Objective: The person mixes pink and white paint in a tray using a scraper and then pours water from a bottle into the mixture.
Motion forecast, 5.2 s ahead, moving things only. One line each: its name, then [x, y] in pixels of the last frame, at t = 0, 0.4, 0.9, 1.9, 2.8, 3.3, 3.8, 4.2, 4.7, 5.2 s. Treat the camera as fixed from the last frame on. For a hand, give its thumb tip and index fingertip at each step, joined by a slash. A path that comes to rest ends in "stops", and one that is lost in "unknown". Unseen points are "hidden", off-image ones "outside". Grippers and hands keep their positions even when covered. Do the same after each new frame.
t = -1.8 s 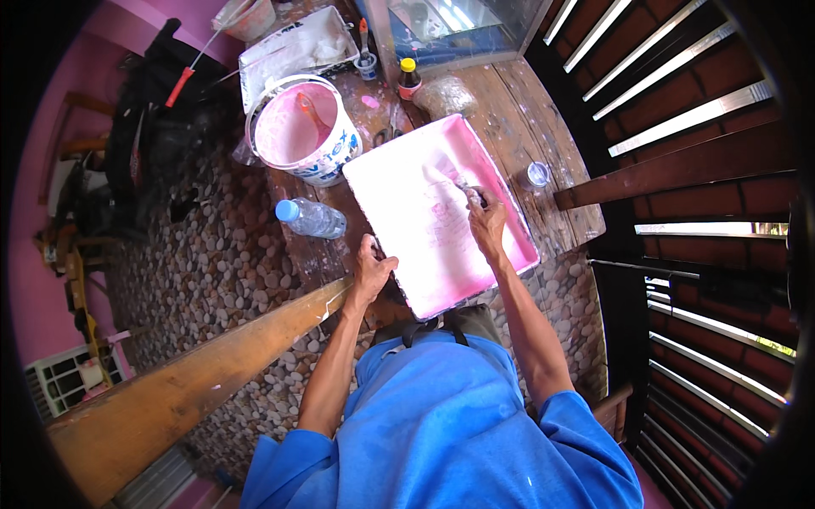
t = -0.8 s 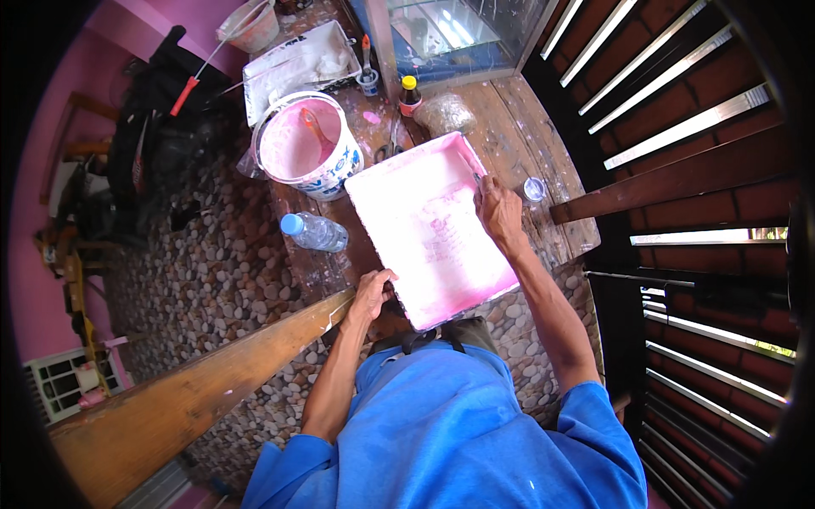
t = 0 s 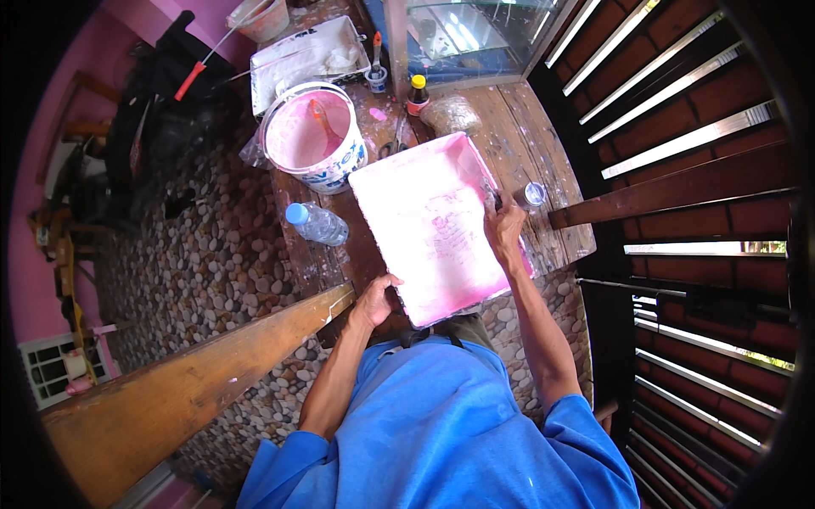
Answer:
metal paint scraper: [488, 188] [473, 203] [458, 213] [418, 217] [426, 213] [477, 203] [478, 177] [453, 154] [481, 180] [474, 203]
left hand: [400, 280]/[405, 273] [398, 291]/[402, 277] stops
right hand: [485, 197]/[489, 191] [475, 214]/[478, 212] [466, 219]/[470, 216] [434, 224]/[437, 229] [441, 227]/[441, 224] [481, 217]/[485, 215] [481, 195]/[483, 185] [450, 155]/[457, 163] [481, 183]/[488, 183] [472, 212]/[476, 209]

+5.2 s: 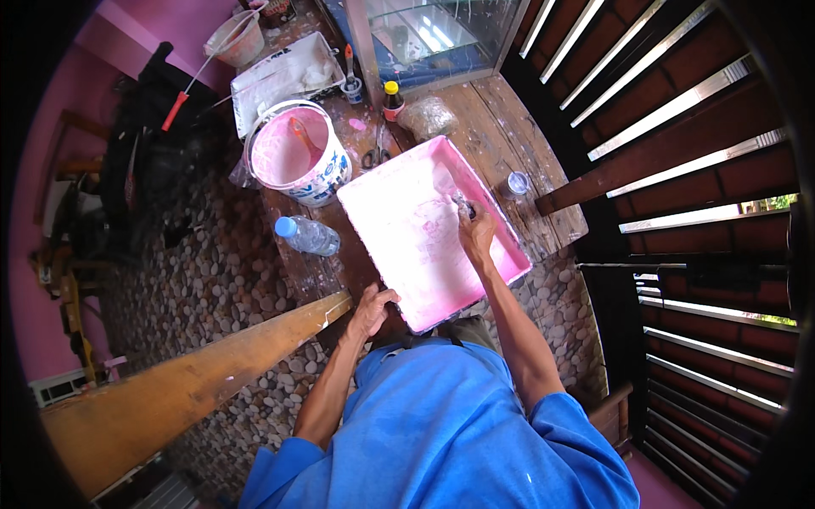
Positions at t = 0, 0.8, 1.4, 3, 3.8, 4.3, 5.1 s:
metal paint scraper: [458, 199] [412, 217] [404, 221] [466, 198] [473, 188] [454, 190] [443, 199]
right hand: [458, 207]/[461, 205] [424, 225]/[425, 220] [413, 228]/[414, 225] [470, 212]/[476, 201] [474, 204]/[477, 194] [465, 205]/[466, 194] [450, 216]/[451, 210]

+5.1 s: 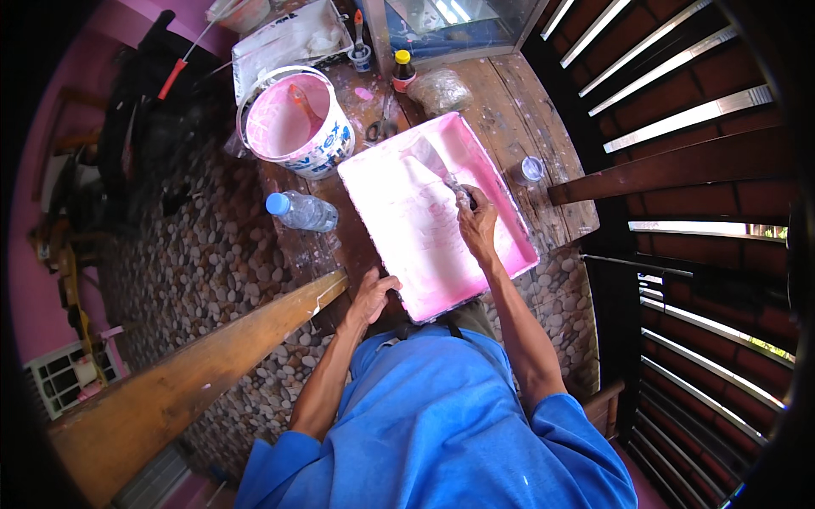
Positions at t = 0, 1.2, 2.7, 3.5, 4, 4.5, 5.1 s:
metal paint scraper: [450, 179] [395, 209] [470, 226] [481, 226] [473, 286] [448, 224] [442, 221]
right hand: [456, 198]/[458, 192] [410, 219]/[410, 211] [482, 242]/[480, 237] [497, 238]/[492, 238] [491, 303]/[489, 299] [463, 235]/[460, 235] [455, 230]/[456, 226]

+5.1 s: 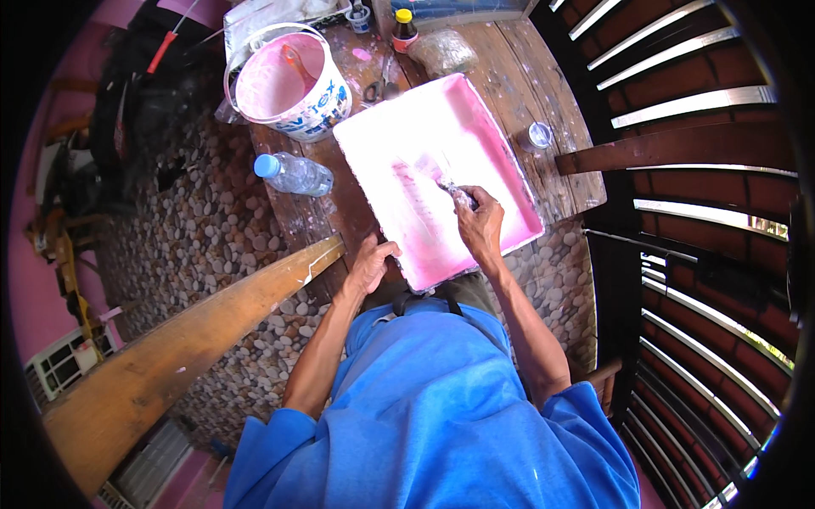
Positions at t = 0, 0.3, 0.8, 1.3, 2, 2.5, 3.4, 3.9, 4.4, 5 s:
metal paint scraper: [446, 185] [413, 190] [424, 169] [409, 175] [475, 141] [426, 156] [456, 159] [475, 163] [512, 190] [522, 194]
left hand: [401, 250]/[395, 237] [401, 249]/[393, 240] [401, 251]/[394, 239] [402, 252]/[394, 240] [399, 252]/[396, 240] [398, 253]/[394, 241] [397, 240]/[390, 227] [388, 231]/[393, 222] [385, 230]/[389, 220] [377, 224]/[383, 220]
right hand: [459, 194]/[460, 191] [433, 197]/[434, 192] [437, 183]/[440, 175] [427, 184]/[429, 176] [473, 160]/[476, 153] [436, 170]/[438, 166] [463, 180]/[465, 175] [480, 187]/[489, 177] [511, 221]/[519, 210] [397, 244]/[400, 215]

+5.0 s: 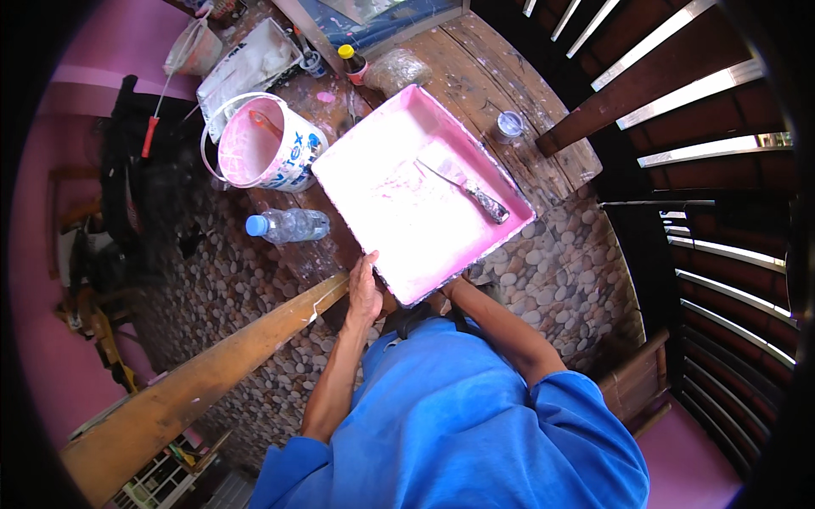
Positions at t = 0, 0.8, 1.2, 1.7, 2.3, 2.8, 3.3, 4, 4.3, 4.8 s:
clear plastic water bottle: [293, 225] [293, 225] [293, 225] [290, 224] [371, 228] [443, 228] [436, 224] [455, 167] [455, 166] [442, 191]
blue bottle cap: [256, 225] [256, 225] [256, 225] [253, 225] [329, 237] [402, 240] [364, 235] [366, 286] [362, 283] [345, 228]
left hand: [373, 254]/[380, 248] [384, 257]/[388, 250] [386, 251]/[374, 244] [272, 202]/[255, 225] [366, 219]/[336, 209] [427, 251]/[407, 211] [394, 213]/[371, 229] [387, 280]/[380, 278] [384, 274]/[381, 275] [376, 218]/[371, 211]
right hand: [404, 267]/[398, 239] [473, 263]/[496, 233] [514, 257]/[537, 229] [429, 252]/[421, 226] [381, 258]/[372, 181] [444, 253]/[439, 205] [443, 246]/[442, 202] [452, 180]/[469, 151] [455, 181]/[472, 151] [445, 215]/[454, 177]

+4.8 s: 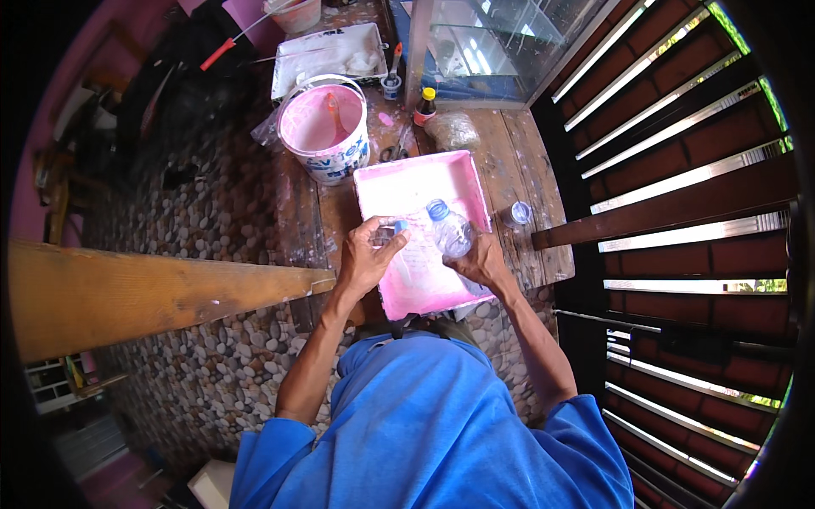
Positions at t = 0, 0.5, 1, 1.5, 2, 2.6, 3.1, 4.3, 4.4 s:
metal paint scraper: [468, 237] [468, 237] [468, 237] [468, 237] [468, 237] [474, 248] [473, 244] [408, 215] [408, 214]
clear plastic water bottle: [456, 239] [445, 262] [466, 274] [522, 135] stops
blue bottle cap: [397, 228] [425, 246] [466, 252] [545, 106] stops
left hand: [407, 235]/[400, 228] [425, 248]/[418, 239] [451, 267]/[455, 236] [374, 284]/[363, 284] [368, 284]/[371, 288] [374, 270]/[383, 269] [378, 263]/[391, 265] [386, 261]/[385, 266] [386, 260]/[385, 266]
right hand: [449, 259]/[467, 233] [450, 277]/[464, 254] [473, 300]/[465, 252] [508, 137]/[531, 125] [506, 132]/[529, 127] [469, 276]/[478, 271] [468, 258]/[479, 253] [410, 228]/[416, 219] [408, 228]/[414, 219]

